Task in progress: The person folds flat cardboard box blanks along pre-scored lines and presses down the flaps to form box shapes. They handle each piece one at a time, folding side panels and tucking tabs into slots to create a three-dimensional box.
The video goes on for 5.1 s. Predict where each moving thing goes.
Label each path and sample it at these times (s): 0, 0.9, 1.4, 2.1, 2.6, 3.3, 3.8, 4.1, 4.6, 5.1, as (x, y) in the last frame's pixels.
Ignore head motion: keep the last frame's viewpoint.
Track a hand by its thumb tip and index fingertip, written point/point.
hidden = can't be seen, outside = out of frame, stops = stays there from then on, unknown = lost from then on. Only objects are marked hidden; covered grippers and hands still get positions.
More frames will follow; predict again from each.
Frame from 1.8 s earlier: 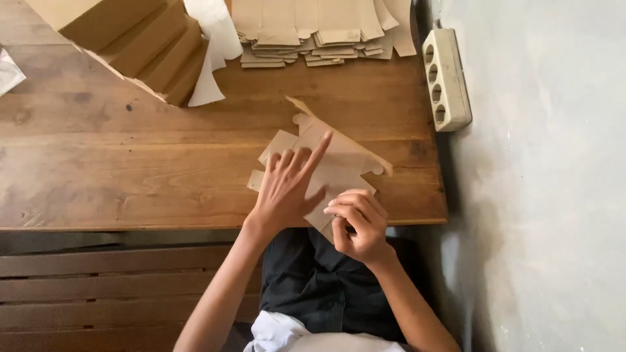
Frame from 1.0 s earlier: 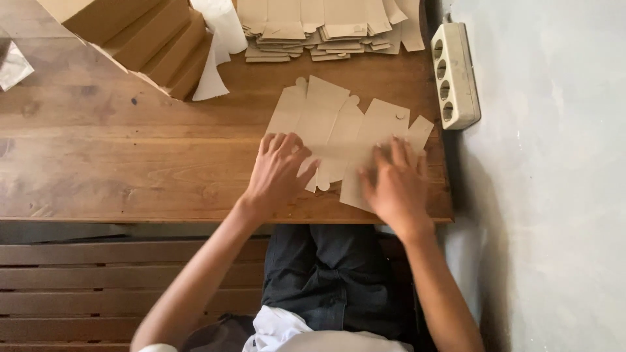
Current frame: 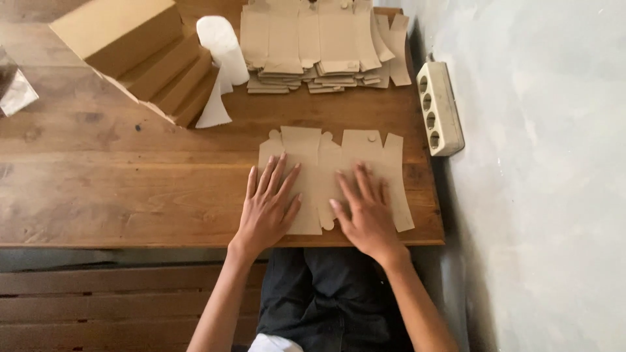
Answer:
flat die-cut cardboard box blank: (333, 181) (338, 180) (334, 180) (338, 185) (338, 185) (339, 189) (338, 187) (334, 188) (335, 189) (316, 186)
left hand: (300, 197)/(301, 167) (312, 203)/(303, 168) (313, 202)/(303, 169) (342, 196)/(336, 162) (350, 206)/(340, 169) (335, 203)/(325, 199) (335, 203)/(327, 204) (334, 203)/(326, 202) (365, 176)/(380, 166) (360, 203)/(359, 160)
right hand: (330, 201)/(335, 172) (316, 199)/(325, 170) (368, 198)/(379, 172) (358, 192)/(368, 167) (384, 202)/(407, 178) (403, 204)/(412, 186) (371, 208)/(371, 196) (359, 213)/(363, 212) (359, 215)/(364, 214) (379, 207)/(384, 211)

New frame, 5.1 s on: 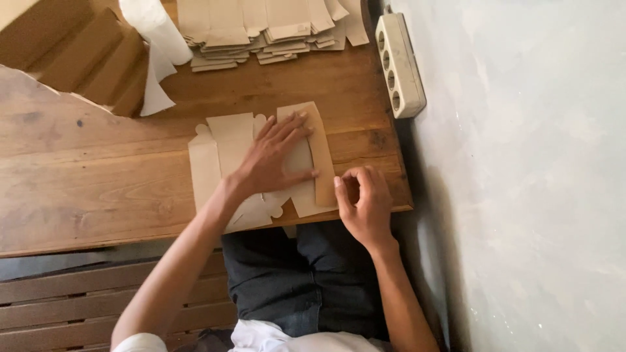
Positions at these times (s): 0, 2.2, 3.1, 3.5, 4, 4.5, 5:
left hand: (319, 177)/(314, 131) (318, 179)/(312, 138) (320, 178)/(316, 135) (321, 179)/(315, 136) (321, 178)/(310, 144) stops
right hand: (336, 179)/(343, 183) outside/(365, 342) (333, 168)/(346, 168) (324, 128)/(339, 131) (331, 161)/(341, 167) (334, 171)/(344, 179) (323, 123)/(335, 129)

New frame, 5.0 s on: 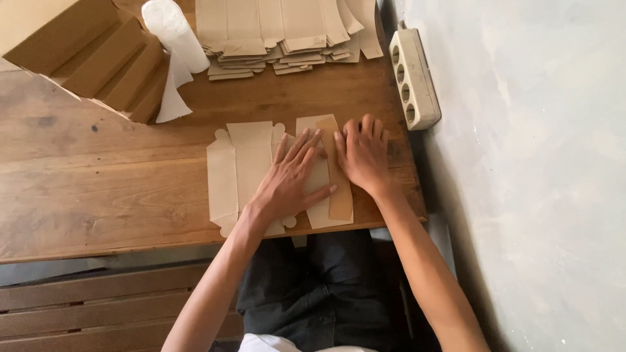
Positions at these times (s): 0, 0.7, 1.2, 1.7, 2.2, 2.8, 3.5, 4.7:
right hand: (338, 135)/(350, 140) (346, 191)/(356, 194) (341, 149)/(353, 147) (342, 146)/(353, 146) (349, 192)/(359, 196) (342, 151)/(353, 154) (345, 176)/(354, 180) (342, 153)/(352, 155)

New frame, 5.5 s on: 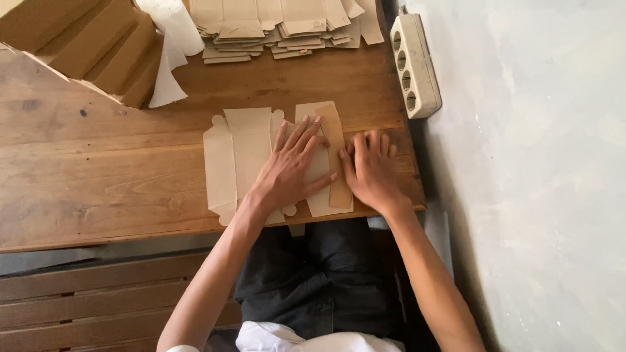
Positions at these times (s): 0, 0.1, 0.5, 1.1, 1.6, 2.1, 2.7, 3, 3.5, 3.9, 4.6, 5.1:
flat die-cut cardboard box blank: (282, 163) (281, 163) (282, 160) (290, 139) (295, 158) (296, 157) (294, 159) stops
left hand: (334, 179)/(327, 148) (335, 179)/(327, 147) (310, 142)/(296, 109) (177, 126)/(203, 108) (241, 154)/(216, 115) (332, 179)/(327, 146) (351, 178)/(345, 138) (347, 177)/(340, 141) (339, 171)/(338, 142) stops
right hand: (343, 152)/(353, 155) (341, 141)/(350, 142) (356, 156)/(342, 144) (374, 133)/(377, 129) (360, 149)/(360, 145) (373, 150)/(356, 156) (361, 156)/(361, 160) (357, 179)/(367, 178) (355, 177)/(370, 176) (352, 142)/(366, 141) (355, 156)/(370, 159) (355, 173)/(369, 175)

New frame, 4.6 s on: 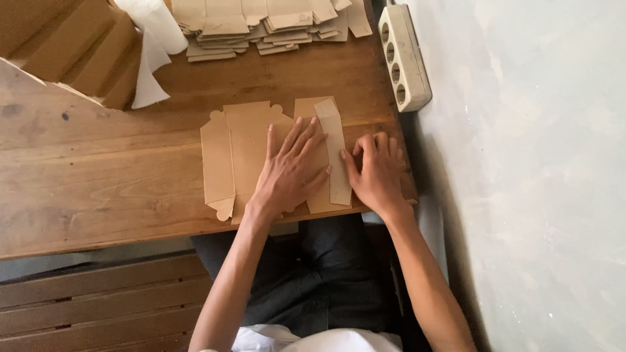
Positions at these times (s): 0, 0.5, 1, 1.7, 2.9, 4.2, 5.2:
right hand: (345, 153)/(359, 155) (345, 169)/(359, 171) (340, 124)/(353, 124) (349, 184)/(358, 187) (341, 132)/(351, 132) (338, 120)/(349, 121) (342, 146)/(351, 141)

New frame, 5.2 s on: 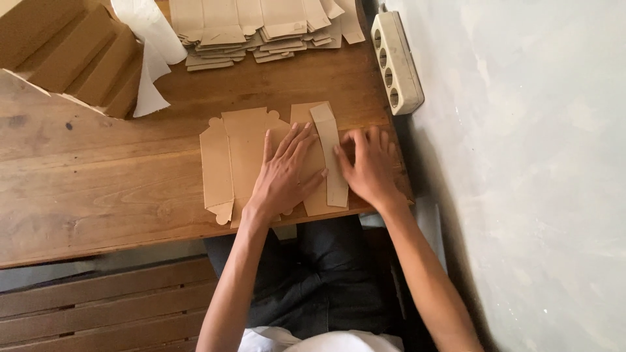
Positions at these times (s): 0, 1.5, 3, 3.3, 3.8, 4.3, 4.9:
flat die-cut cardboard box blank: (278, 163) (278, 161) (300, 141) (299, 140) (297, 140) (297, 142) (292, 108)
left hand: (327, 173)/(318, 137) (294, 147)/(289, 125) (314, 180)/(301, 137) (303, 187)/(302, 140) (296, 150)/(287, 118) (282, 108)/(265, 67) (273, 68)/(266, 36)
right hand: (338, 149)/(347, 144) (352, 166)/(328, 160) (349, 184)/(357, 179) (350, 199)/(351, 189) (331, 198)/(333, 194) (335, 203)/(330, 195) (325, 173)/(323, 165)

